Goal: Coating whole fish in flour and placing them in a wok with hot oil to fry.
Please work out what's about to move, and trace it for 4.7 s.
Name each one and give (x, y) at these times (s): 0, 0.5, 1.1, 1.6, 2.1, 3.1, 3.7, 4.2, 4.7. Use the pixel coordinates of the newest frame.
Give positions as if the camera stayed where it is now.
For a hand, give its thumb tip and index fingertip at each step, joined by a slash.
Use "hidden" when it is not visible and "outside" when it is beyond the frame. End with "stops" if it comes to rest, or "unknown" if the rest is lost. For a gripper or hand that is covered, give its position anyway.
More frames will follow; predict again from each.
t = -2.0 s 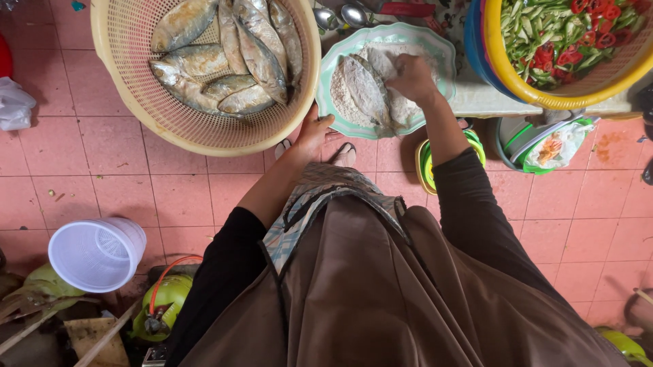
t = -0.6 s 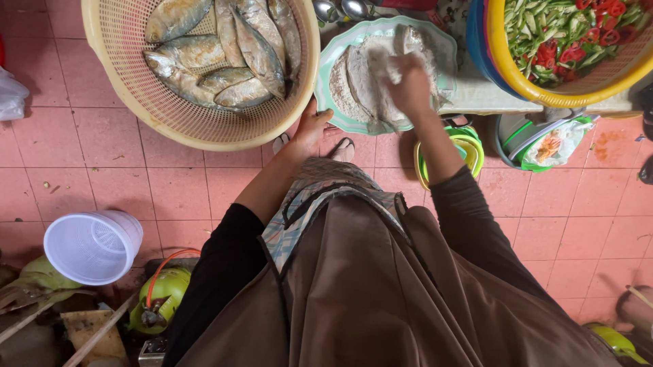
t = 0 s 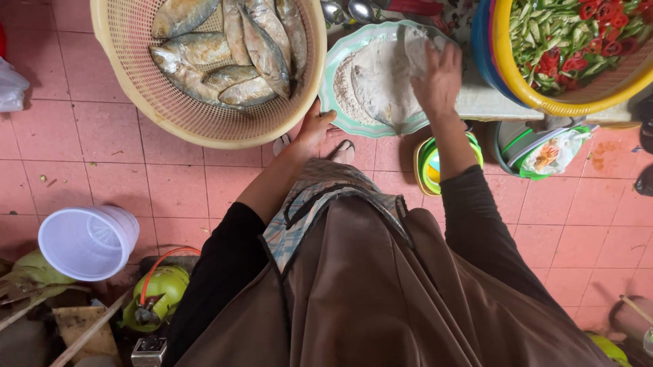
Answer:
flour-coated whole fish: (418, 57) (425, 57) (425, 57) (425, 57) (425, 57) (428, 51) (426, 53) (405, 60) (407, 62)
flour-coated whole fish: (373, 94) (382, 79) (385, 81) (386, 76) (382, 79) (408, 74) (408, 74) (394, 74) (380, 75)
right hand: (413, 76)/(425, 42) (382, 91)/(389, 61) (384, 88)/(385, 57) (401, 93)/(402, 71) (399, 94)/(399, 80) (433, 64)/(445, 43) (434, 60)/(446, 44) (416, 58)/(419, 34) (381, 102)/(386, 85)

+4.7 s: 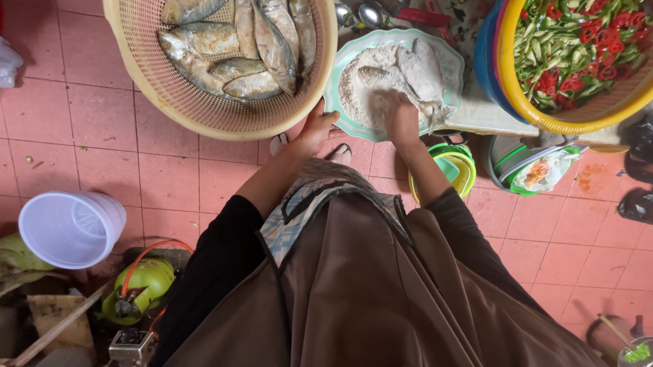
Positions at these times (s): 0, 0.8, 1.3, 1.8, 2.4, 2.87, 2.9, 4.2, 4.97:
flour-coated whole fish: (413, 73) (413, 73) (413, 73) (413, 73) (413, 73) (429, 62) (431, 61) (417, 72) (417, 72)
flour-coated whole fish: (386, 82) (387, 74) (380, 84) (380, 84) (380, 84) (415, 73) (415, 73) hidden hidden
whole silver fish: (276, 52) (276, 52) (276, 52) (276, 52) (276, 52) (276, 52) (276, 52) (284, 57) (255, 103)
left hand: (339, 114)/(334, 97) (338, 113)/(334, 96) (338, 112)/(333, 95) (338, 113)/(334, 96) (338, 112)/(335, 96) (339, 112)/(335, 96) (339, 112)/(335, 96) (344, 119)/(349, 116) (337, 120)/(344, 118)
right hand: (385, 108)/(390, 92) (394, 88)/(394, 71) (366, 97)/(361, 86) (388, 109)/(391, 79) (382, 98)/(390, 80) (433, 86)/(442, 68) (431, 88)/(439, 69) (271, 52)/(269, 25) (245, 115)/(231, 107)

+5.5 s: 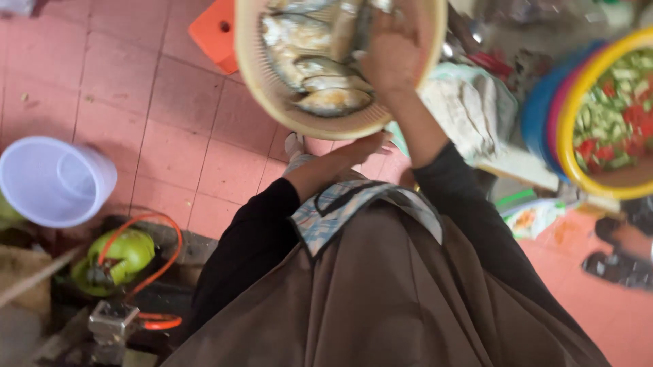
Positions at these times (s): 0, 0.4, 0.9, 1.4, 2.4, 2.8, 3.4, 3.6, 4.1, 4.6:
mint green scalloped plate of flour: (454, 114) (457, 111) (460, 121) (464, 124) (460, 124) (458, 125) (462, 124) stops
whole silver fish: (376, 29) (375, 25) (397, 46) (463, 126) (455, 119) (460, 122) (456, 117) (454, 115) (456, 121) (465, 115)
left hand: (393, 136)/(398, 135) (391, 119)/(396, 122) (398, 138)/(399, 123) (400, 140)/(404, 131) (396, 142)/(400, 130) (396, 142)/(400, 131) (399, 141)/(402, 130) (399, 140)/(402, 129) (398, 144)/(403, 133) (399, 137)/(403, 124)
right hand: (364, 54)/(382, 10) (368, 46)/(382, 0) (429, 36)/(431, 26) (473, 130)/(478, 111) (461, 144)/(467, 121) (441, 127)/(441, 116) (465, 150)/(465, 135) (456, 146)/(455, 135) (460, 148)/(469, 127) (472, 124)/(479, 107)

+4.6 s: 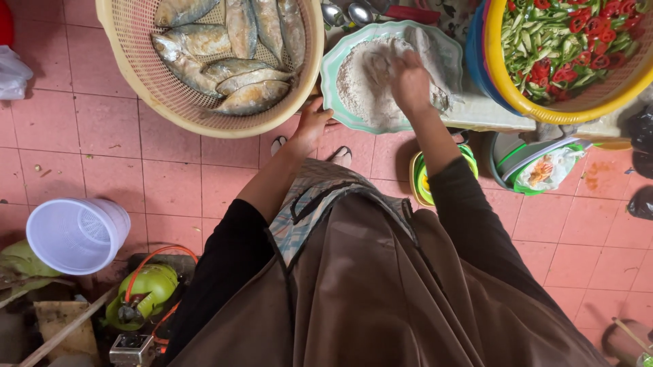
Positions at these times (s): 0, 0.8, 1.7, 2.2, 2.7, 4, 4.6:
flour-coated whole fish: hidden hidden hidden (401, 92) (401, 96) (394, 71) (402, 63)
whole silver fish: (386, 69) (385, 70) (382, 73) (372, 83) (372, 83) (383, 96) hidden
right hand: (392, 76)/(392, 56) (406, 100)/(404, 90) (390, 72)/(386, 51) (406, 94)/(398, 77) (408, 106)/(404, 95) (394, 98)/(390, 91) (399, 79)/(396, 66)

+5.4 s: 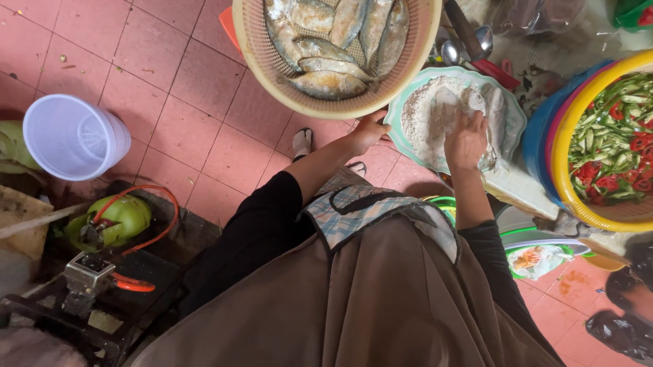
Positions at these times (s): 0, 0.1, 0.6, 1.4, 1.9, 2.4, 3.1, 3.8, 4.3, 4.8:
mint green scalloped plate of flour: (456, 122) (455, 123) (455, 123) (451, 130) (450, 128) (448, 126) (435, 178) (485, 270) (496, 265) (506, 253)
flour-coated whole fish: (473, 110) (473, 111) (453, 126) (453, 126) (465, 131) (477, 136) (487, 191) (514, 282) (521, 276) (537, 264)
left hand: (391, 127)/(395, 117) (390, 127)/(394, 117) (391, 124)/(396, 122) (392, 131)/(394, 122) (391, 131)/(393, 120) (389, 141)/(401, 135) (372, 164)/(389, 158) (431, 232)/(444, 234) (440, 233)/(453, 233) (451, 216)/(465, 218)
right hand: (451, 132)/(459, 110) (450, 132)/(457, 111) (375, 89)/(362, 74) (341, 76)/(323, 51) (407, 69)/(403, 40) (487, 150)/(491, 134) (472, 199)/(496, 190) (500, 293)/(520, 290) (517, 288)/(548, 281) (546, 266)/(566, 258)

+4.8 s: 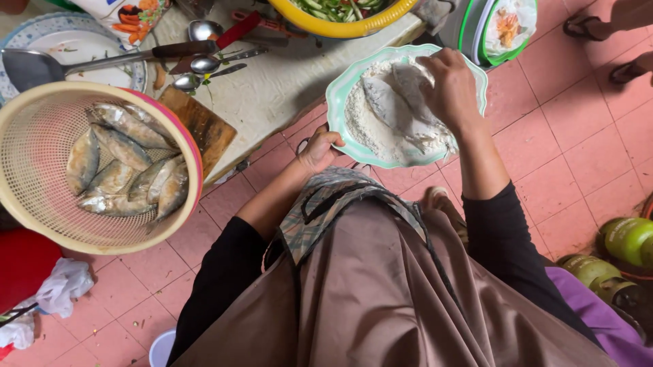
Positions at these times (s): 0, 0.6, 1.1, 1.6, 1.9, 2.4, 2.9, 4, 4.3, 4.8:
mint green scalloped plate of flour: (406, 106) (409, 112) (362, 112) (322, 100) (348, 109) (400, 121) (441, 106) outside outside outside
flour-coated whole fish: (416, 92) (412, 103) (362, 97) (338, 91) (367, 94) (409, 111) stops
left hand: (341, 141)/(353, 127) (343, 145)/(355, 131) (304, 152)/(314, 136) (272, 146)/(279, 131) (291, 144)/(300, 129) (335, 135)/(350, 128) (371, 112)/(389, 100) (652, 161)/outside outside outside
right hand: (419, 87)/(417, 65) (402, 104)/(392, 90) (369, 97)/(358, 84) (336, 99)/(328, 75) (370, 101)/(368, 85) (449, 110)/(454, 98) (502, 121)/(504, 113) outside outside outside

